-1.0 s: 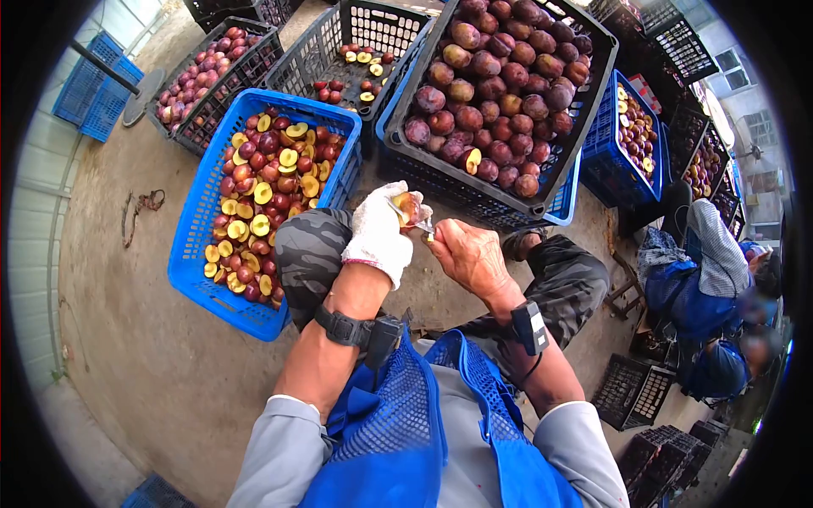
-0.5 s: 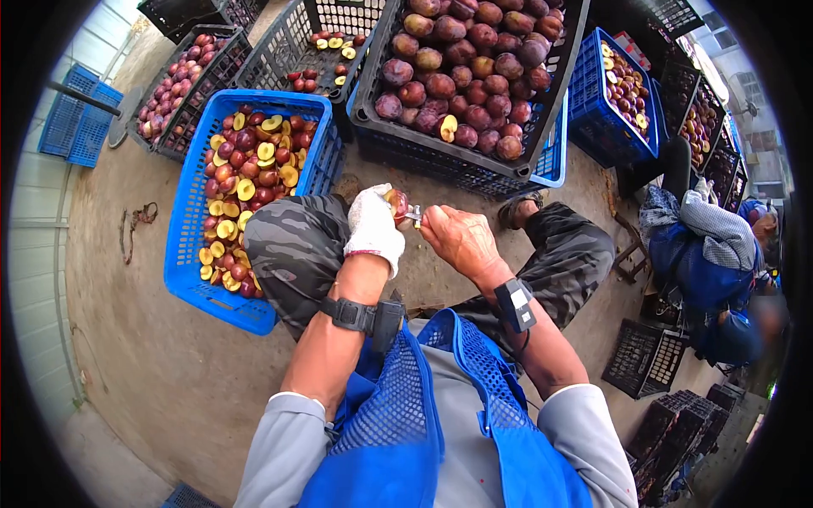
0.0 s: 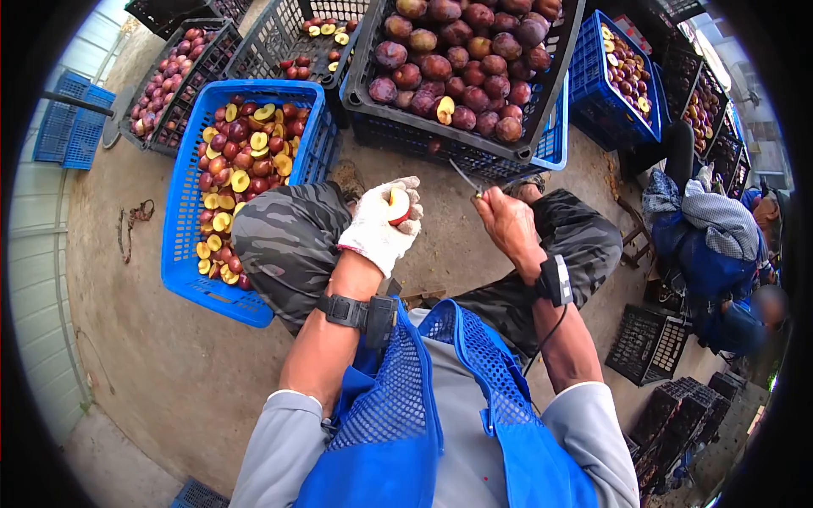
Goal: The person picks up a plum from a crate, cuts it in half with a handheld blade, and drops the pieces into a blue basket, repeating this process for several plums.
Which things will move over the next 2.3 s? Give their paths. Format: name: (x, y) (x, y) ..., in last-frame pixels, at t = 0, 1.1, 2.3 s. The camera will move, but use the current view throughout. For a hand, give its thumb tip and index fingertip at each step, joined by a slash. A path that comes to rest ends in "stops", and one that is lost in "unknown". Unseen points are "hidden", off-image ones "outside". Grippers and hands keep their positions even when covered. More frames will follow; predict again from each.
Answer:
small curved knife: (471, 184) (479, 123) (572, 180)
cut plum half: (445, 110) (448, 146) (539, 159)
left hand: (398, 183)/(409, 182) (426, 119)/(455, 123) (552, 120)/(564, 146)
right hand: (473, 202)/(486, 204) (455, 141)/(460, 153) (572, 191)/(578, 194)

